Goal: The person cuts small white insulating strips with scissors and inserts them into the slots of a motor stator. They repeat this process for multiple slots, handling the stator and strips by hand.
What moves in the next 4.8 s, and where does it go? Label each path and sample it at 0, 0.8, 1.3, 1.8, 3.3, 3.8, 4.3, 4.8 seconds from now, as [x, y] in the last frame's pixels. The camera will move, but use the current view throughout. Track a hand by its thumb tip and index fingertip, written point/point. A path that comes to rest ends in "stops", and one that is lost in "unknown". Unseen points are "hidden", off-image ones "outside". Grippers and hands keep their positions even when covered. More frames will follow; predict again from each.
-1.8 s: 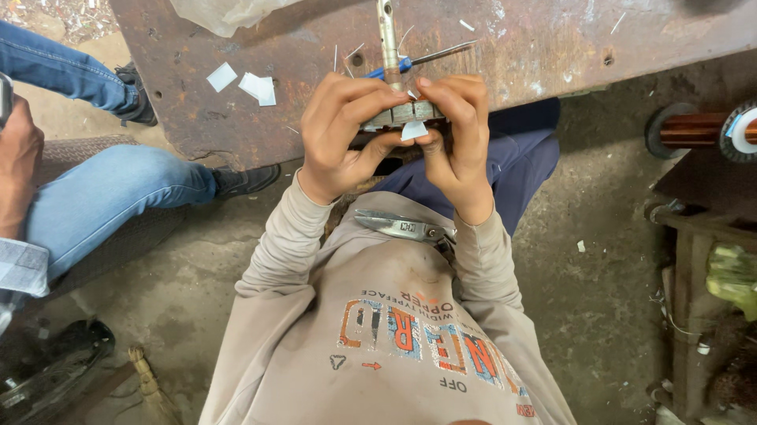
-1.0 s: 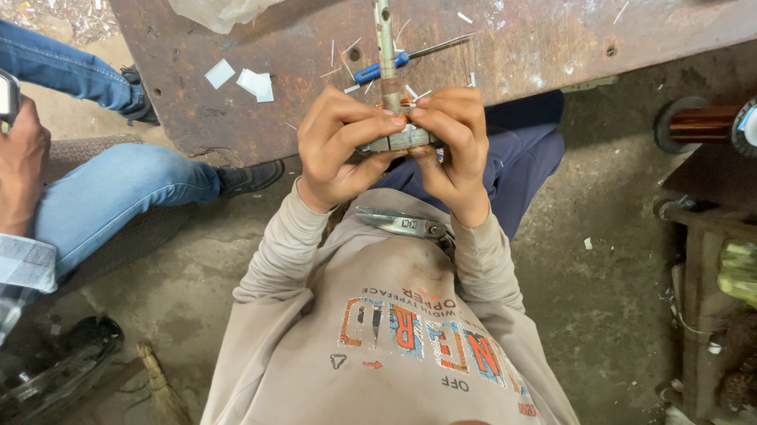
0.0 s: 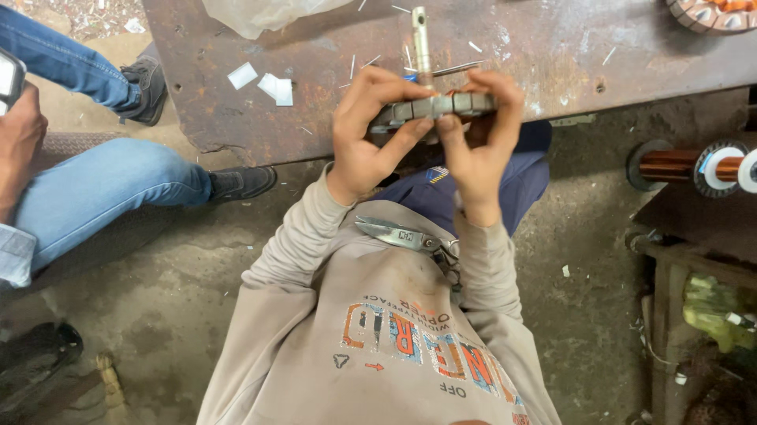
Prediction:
motor stator with copper windings and shaft: [431, 109] [390, 39] stops
large metal scissors: [414, 238] [416, 240] [426, 242] [372, 171] [361, 166] [420, 240] stops
small white insulating strip: [271, 85] [266, 87] [302, 136] [334, 138] [332, 130] [401, 170] [449, 205] [433, 203]
left hand: [425, 121]/[417, 93] [316, 138]/[275, 98] [301, 148]/[289, 146] [325, 144]/[319, 130] [325, 140]/[316, 129] [396, 176]/[397, 160] [442, 209]/[445, 198] [432, 202]/[419, 198]
right hand: [438, 112]/[475, 72] [448, 250]/[455, 246] [444, 270]/[454, 261] [369, 235]/[386, 200] [343, 184]/[368, 183] [445, 287]/[451, 251] [456, 213]/[457, 203] [440, 203]/[442, 195]

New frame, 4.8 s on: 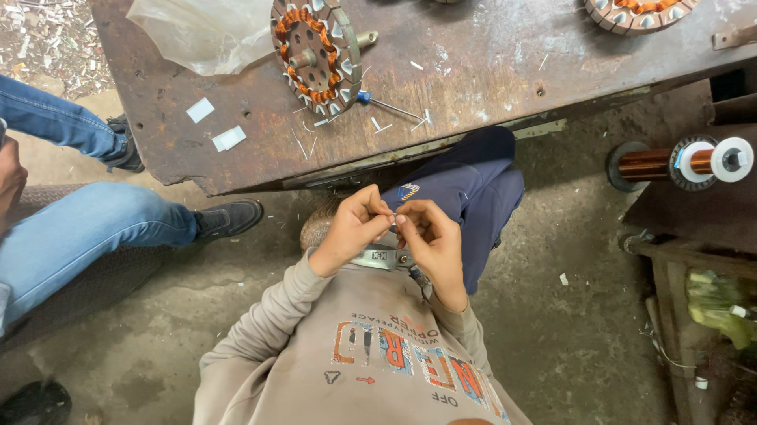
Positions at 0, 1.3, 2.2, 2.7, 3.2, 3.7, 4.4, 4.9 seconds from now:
motor stator with copper windings and shaft: [315, 54] [400, 106] [423, 105] [405, 113] [406, 132] [378, 82] [385, 85] [385, 85]
small white insulating strip: [394, 218] [408, 101] [432, 112] [409, 121] [412, 122] hidden hidden hidden
small white insulating strip: [234, 136] [234, 136] [234, 136] [234, 136] [234, 136] [234, 136] [250, 153] [253, 168]
left hand: [392, 217]/[379, 215] [392, 121]/[385, 84] [413, 127]/[418, 86] [410, 131]/[397, 96] [415, 147]/[402, 114] [367, 71]/[354, 52] [275, 175]/[252, 153] [250, 176]/[238, 164]
right hand: [397, 216]/[398, 209] [406, 104]/[419, 98] [417, 117]/[443, 111] [409, 124]/[428, 83] [410, 139]/[432, 114] [378, 59]/[382, 36] [405, 267]/[405, 247] [416, 278]/[436, 269]

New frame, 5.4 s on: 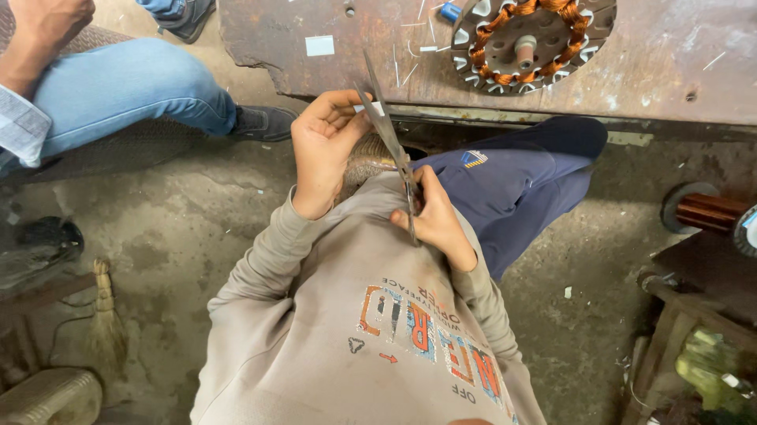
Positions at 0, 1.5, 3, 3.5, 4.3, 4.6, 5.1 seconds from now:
motor stator with copper windings and shaft: [530, 35] [530, 35] [554, 76] [545, 75] [534, 124] [524, 105] [535, 31]
large metal scissors: [397, 153] [436, 224] stops
small white insulating strip: [371, 109] [486, 197] [573, 84] [570, 91] [542, 146] [531, 106] hidden
small white insulating strip: [319, 46] [319, 46] [319, 46] [319, 46] [319, 46] [319, 46] [329, 69]
left hand: [367, 115]/[362, 96] [472, 202]/[478, 192] [550, 85]/[569, 48] [553, 112]/[561, 59] [534, 156]/[544, 127] [520, 125]/[519, 91] [409, 58]/outside
right hand: [384, 214]/[414, 188] [492, 207]/[494, 197] [566, 95]/[588, 87] [575, 101]/[627, 66] [540, 145]/[569, 148] [539, 124]/[562, 110] [522, 110]/[566, 75]

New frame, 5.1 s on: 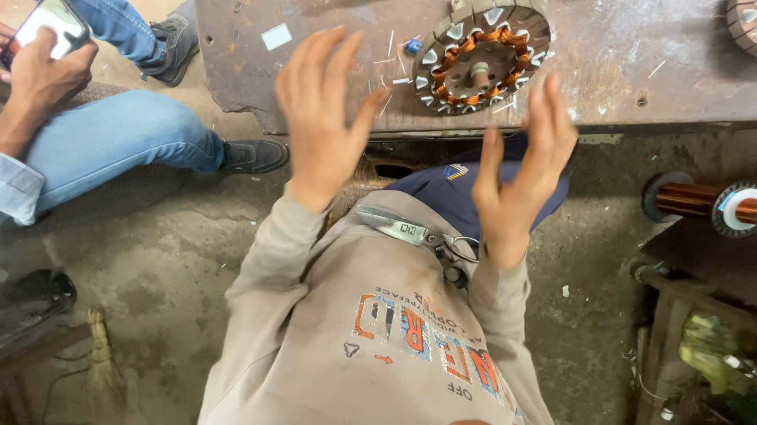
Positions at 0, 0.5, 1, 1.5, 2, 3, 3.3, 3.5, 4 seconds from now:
large metal scissors: [423, 235] [435, 240] [397, 203] [377, 172] [377, 173] [386, 172] [431, 243] stops
small white insulating strip: [321, 111] [325, 128] [330, 145] [352, 140] [360, 140] [333, 144] [359, 154] [448, 191] [464, 205]
left hand: [384, 94]/[352, 41] [365, 143]/[368, 131] [336, 152]/[325, 128] [346, 146]/[340, 138] [353, 147]/[347, 139] [322, 143]/[314, 133] [350, 159]/[349, 145] [437, 194]/[440, 181] [454, 208]/[455, 202]
right hand: [493, 134]/[527, 103] [457, 281]/[462, 255] [396, 263]/[416, 224] [361, 214]/[395, 195] [376, 190]/[396, 195] [380, 200]/[412, 205] [459, 278]/[464, 253] [463, 239]/[473, 226] [469, 206]/[468, 198]

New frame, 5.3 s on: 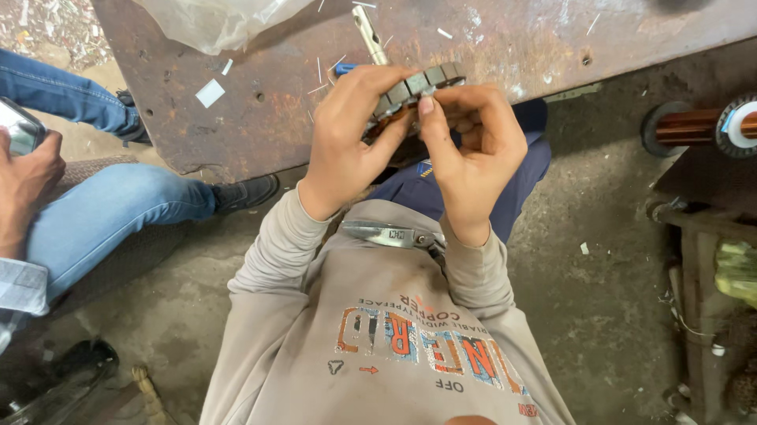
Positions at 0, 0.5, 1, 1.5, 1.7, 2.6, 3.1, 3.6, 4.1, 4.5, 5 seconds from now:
motor stator with copper windings and shaft: [405, 93] [413, 109] [386, 121] [396, 142] [400, 148] [407, 61] stops
large metal scissors: [410, 237] [410, 237] [410, 237] [410, 237] [410, 237] [410, 237] [415, 243] [354, 203] [340, 188] [340, 188] [332, 181]
small white insulating strip: [427, 93] [441, 116] [394, 133] [406, 136] [410, 151] hidden hidden hidden hidden hidden hidden
small white insulating strip: [209, 93] [209, 93] [209, 93] [209, 93] [209, 93] [209, 93] [311, 144] [283, 164] [294, 162] [298, 168] [277, 165]
left hand: [409, 115]/[403, 77] [417, 130]/[418, 95] [395, 139]/[377, 103] [405, 163]/[390, 128] [405, 175]/[396, 143] [271, 156]/[212, 112] [301, 156]/[297, 148] [280, 176]/[268, 160] [289, 174]/[279, 161] [293, 176]/[283, 162] [277, 172]/[265, 162]
right hand: [427, 105]/[437, 103] [432, 122]/[460, 115] [400, 132]/[416, 85] [413, 157]/[429, 124] [417, 178]/[433, 137] [432, 159]/[444, 135] [441, 279]/[441, 257] [363, 262]/[377, 224] [337, 235]/[362, 211] [337, 214]/[358, 205] [338, 207]/[360, 204]

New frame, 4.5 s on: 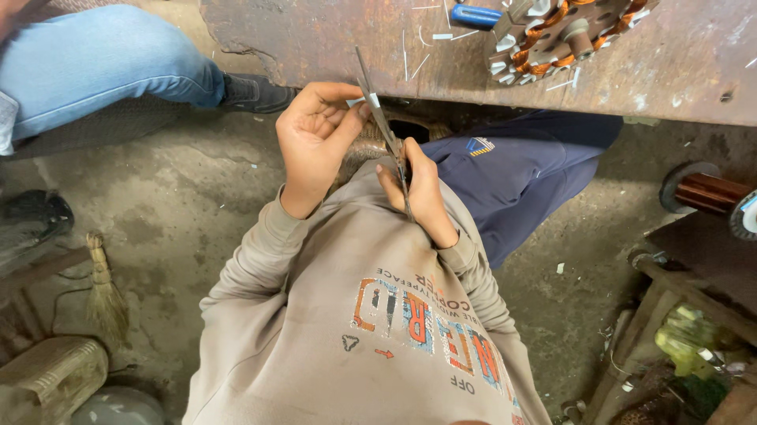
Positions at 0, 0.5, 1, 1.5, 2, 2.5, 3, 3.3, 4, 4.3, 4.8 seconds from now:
motor stator with copper windings and shaft: [568, 28] [568, 28] [568, 28] [568, 28] [568, 28] [568, 28] [556, 45] [527, 92] [525, 96] [517, 102] [509, 112]
large metal scissors: [389, 139] [383, 128] [450, 223] stops
small white insulating strip: [365, 102] [349, 91] [456, 139] [521, 197] [508, 182] [547, 176] [661, 53] [632, 118] [611, 121] [605, 135] [597, 121]
left hand: [361, 109]/[356, 88] [347, 98]/[338, 80] [438, 143]/[441, 128] [492, 191]/[496, 181] [483, 178]/[474, 173] [495, 156]/[509, 152] [599, 69]/[650, 3] [555, 123]/[598, 83] [542, 121]/[602, 82] [548, 143]/[585, 87] [547, 141]/[565, 103]
right hand: [379, 166]/[405, 165] [382, 159]/[408, 164] [474, 261]/[487, 234] [515, 205]/[514, 192] [502, 179]/[505, 171] [526, 181]/[543, 176] [646, 52]/[649, 52] [608, 118]/[626, 112] [583, 119]/[607, 123] [574, 129]/[605, 126] [561, 129]/[604, 118]

